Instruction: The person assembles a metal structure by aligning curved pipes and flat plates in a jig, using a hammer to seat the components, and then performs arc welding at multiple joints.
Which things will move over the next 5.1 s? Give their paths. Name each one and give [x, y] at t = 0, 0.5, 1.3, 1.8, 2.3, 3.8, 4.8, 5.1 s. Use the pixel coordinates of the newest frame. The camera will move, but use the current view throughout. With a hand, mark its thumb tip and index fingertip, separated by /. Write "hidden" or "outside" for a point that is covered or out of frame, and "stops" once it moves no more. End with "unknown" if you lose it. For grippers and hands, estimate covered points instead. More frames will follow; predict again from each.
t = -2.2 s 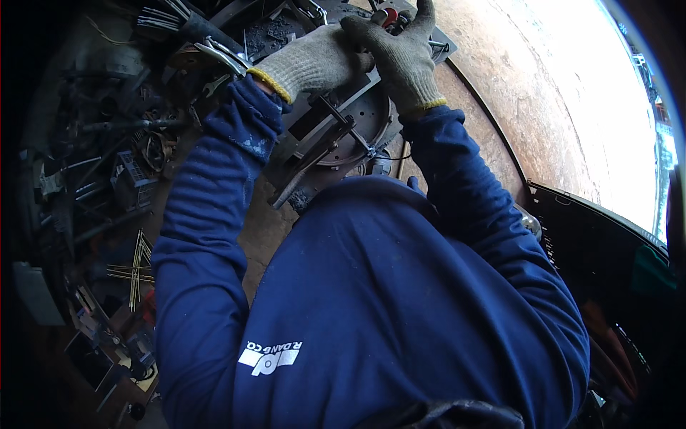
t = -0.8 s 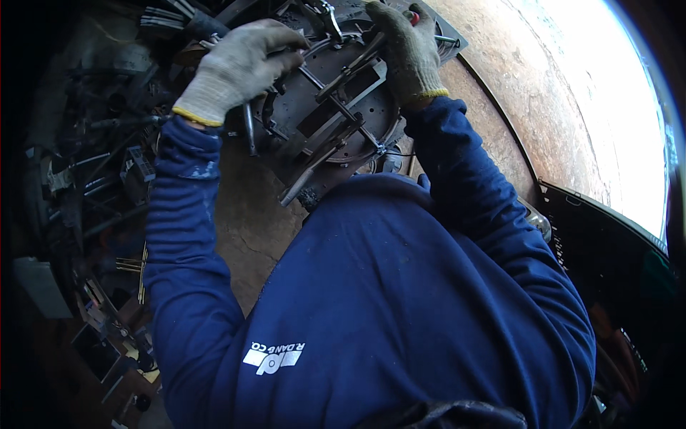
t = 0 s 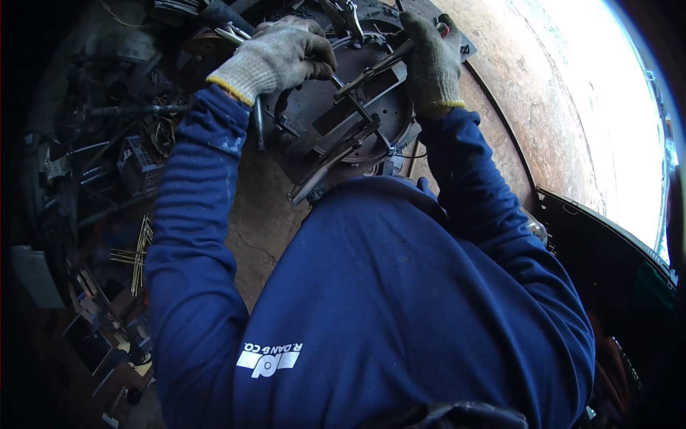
red-tipped locking pliers: [386, 62] [383, 63] [387, 62] [380, 59] [383, 60] [383, 61] [398, 43] [398, 40]
left hand: [325, 71]/[324, 62] [325, 70]/[324, 60] [328, 68]/[327, 58] [329, 69]/[329, 62] [325, 72]/[328, 63] [315, 32]/[319, 15] [396, 56]/[392, 44] [399, 55]/[391, 43]
right hand: [412, 17]/[428, 16] [414, 12]/[430, 16] [414, 18]/[435, 15] [390, 4]/[448, 2] [404, 2]/[438, 7] [404, 17]/[415, 10] [402, 14]/[415, 24] [397, 19]/[417, 21]

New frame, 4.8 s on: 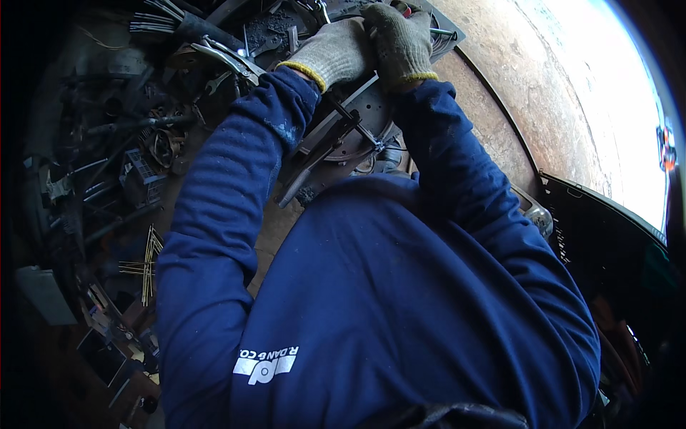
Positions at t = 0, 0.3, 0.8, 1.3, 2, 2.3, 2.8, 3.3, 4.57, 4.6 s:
red-tipped locking pliers: [371, 35] [371, 33] [357, 54] stops
short straight metal rod: [347, 116] [347, 116] [347, 116] [346, 95] [338, 92] [330, 92] [327, 97] [329, 96] [323, 97] [322, 97]
left hand: [374, 49]/[369, 37] [375, 48]/[368, 37] [378, 48]/[366, 11] [322, 113]/[312, 95] [324, 127]/[290, 98] [319, 130]/[285, 102] [325, 132]/[277, 105] [328, 130]/[273, 91] [290, 88]/[291, 112] [290, 88]/[291, 112]
right hand: [372, 5]/[389, 14] [368, 11]/[392, 11] [466, 23]/[449, 15] [449, 196]/[447, 200] [446, 184]/[443, 190] [447, 178]/[446, 182] [449, 180]/[448, 185] [445, 174]/[444, 178] [451, 172]/[450, 175] [451, 171]/[451, 175]

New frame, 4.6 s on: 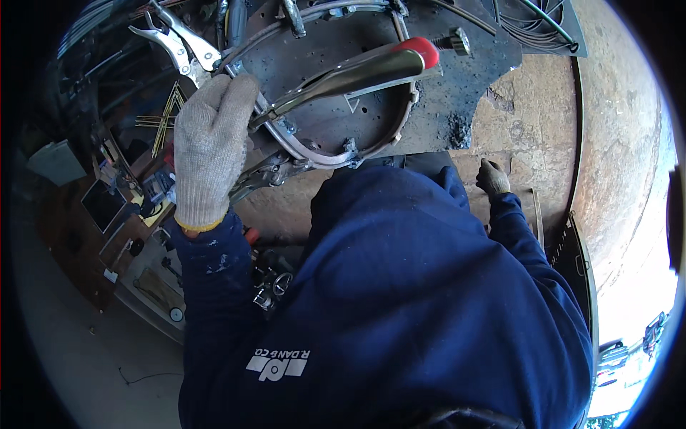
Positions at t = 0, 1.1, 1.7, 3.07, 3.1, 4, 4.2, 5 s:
steel hammer with metal handle: [221, 21] [221, 21] [221, 21] [221, 21] [221, 21] [193, 70] [154, 156] [262, 218]
short straight metal rod: [270, 123] [289, 108] [278, 116] [280, 107] stops
left hand: [248, 81]/[253, 105] [267, 84]/[271, 91] [268, 68]/[275, 86] [242, 55]/[235, 44] [242, 54]/[235, 42] [221, 39]/[224, 18] [182, 110]/[183, 79] [240, 80]/[237, 62]
right hand: [481, 160]/[478, 164] [473, 160]/[470, 166] [471, 161]/[470, 169] [475, 181]/[469, 183] [473, 181]/[469, 183] [473, 183]/[478, 179] [476, 212]/[489, 197] [275, 154]/[279, 145]

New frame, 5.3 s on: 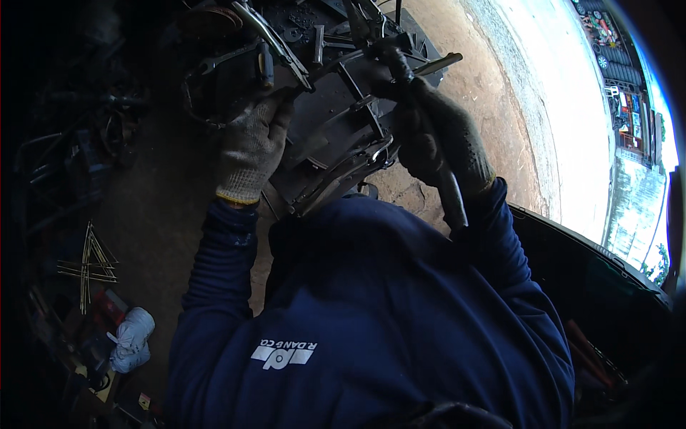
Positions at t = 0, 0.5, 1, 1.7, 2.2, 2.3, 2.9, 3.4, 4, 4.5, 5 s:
steel hammer with metal handle: [424, 123] [413, 129] [398, 127] [419, 135] [419, 135] [433, 135] [404, 168] [394, 188] [393, 183] [386, 203] [405, 167]
short straight metal rod: [361, 101] [361, 101] [361, 101] [361, 101] [361, 101] [361, 101] [361, 101] [373, 120] [368, 122] [373, 124] [373, 119]
left hand: [287, 104]/[287, 92] [287, 106]/[287, 93] [287, 107]/[289, 93] [286, 105]/[287, 90] [288, 105]/[286, 90] [287, 106]/[286, 90] [283, 105]/[279, 93] [340, 92]/[353, 82] [333, 90]/[345, 77] [338, 87]/[344, 76] [339, 86]/[344, 75]
right hand: [416, 85]/[388, 97] [417, 87]/[391, 104] [395, 108]/[377, 114] [417, 100]/[384, 111] [418, 103]/[389, 114] [437, 114]/[405, 123] [393, 184]/[392, 159] [388, 207]/[392, 175] [390, 202]/[395, 170] [391, 205]/[401, 184] [395, 186]/[400, 161]

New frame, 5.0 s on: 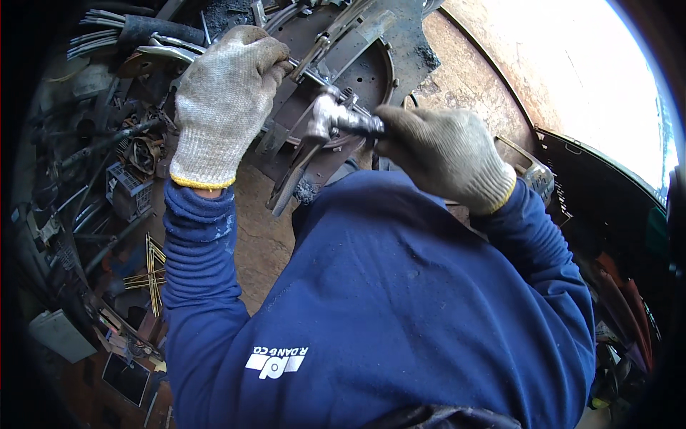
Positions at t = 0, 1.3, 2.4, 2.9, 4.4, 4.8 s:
steel hammer with metal handle: [384, 128] [395, 133] [319, 78] [314, 114] [398, 156] [405, 155]
short straight metal rod: [324, 84] [283, 63] [283, 63] [283, 63] [298, 72] [286, 66]
left hand: [274, 63]/[276, 49] [291, 110]/[273, 75] [310, 123]/[302, 97] [311, 122]/[301, 96] [247, 45]/[241, 28] [218, 60]/[210, 43]
right hand: [378, 154]/[381, 120] [392, 152]/[386, 114] [324, 103]/[334, 84] [322, 112]/[340, 99] [396, 179]/[392, 141] [408, 173]/[394, 138]

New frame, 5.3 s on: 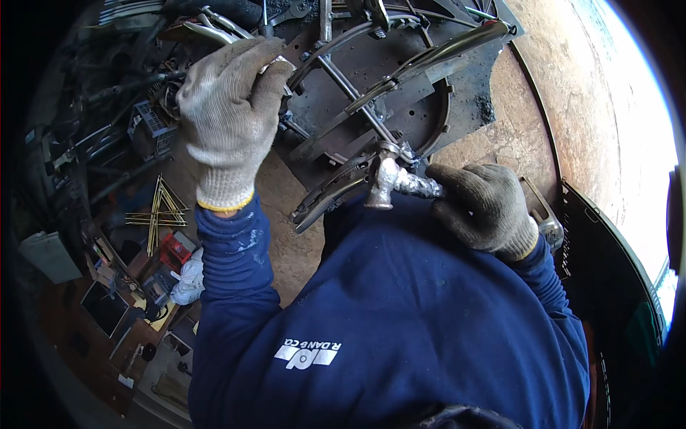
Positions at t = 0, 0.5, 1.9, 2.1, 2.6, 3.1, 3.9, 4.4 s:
steel hammer with metal handle: [439, 191] [369, 136] [352, 157] [326, 142] [193, 106] [252, 78] [268, 73] [266, 79]
left hand: [282, 64]/[275, 45] [352, 147]/[342, 117] [348, 161]/[338, 139] [351, 199]/[350, 154] [240, 162]/[245, 137] [266, 112]/[255, 109] [277, 99]/[261, 86] [278, 107]/[257, 89]
right hand: [441, 209]/[435, 170] [379, 170]/[378, 129] [358, 182]/[362, 146] [326, 178]/[325, 122] [263, 175]/[258, 73] unknown

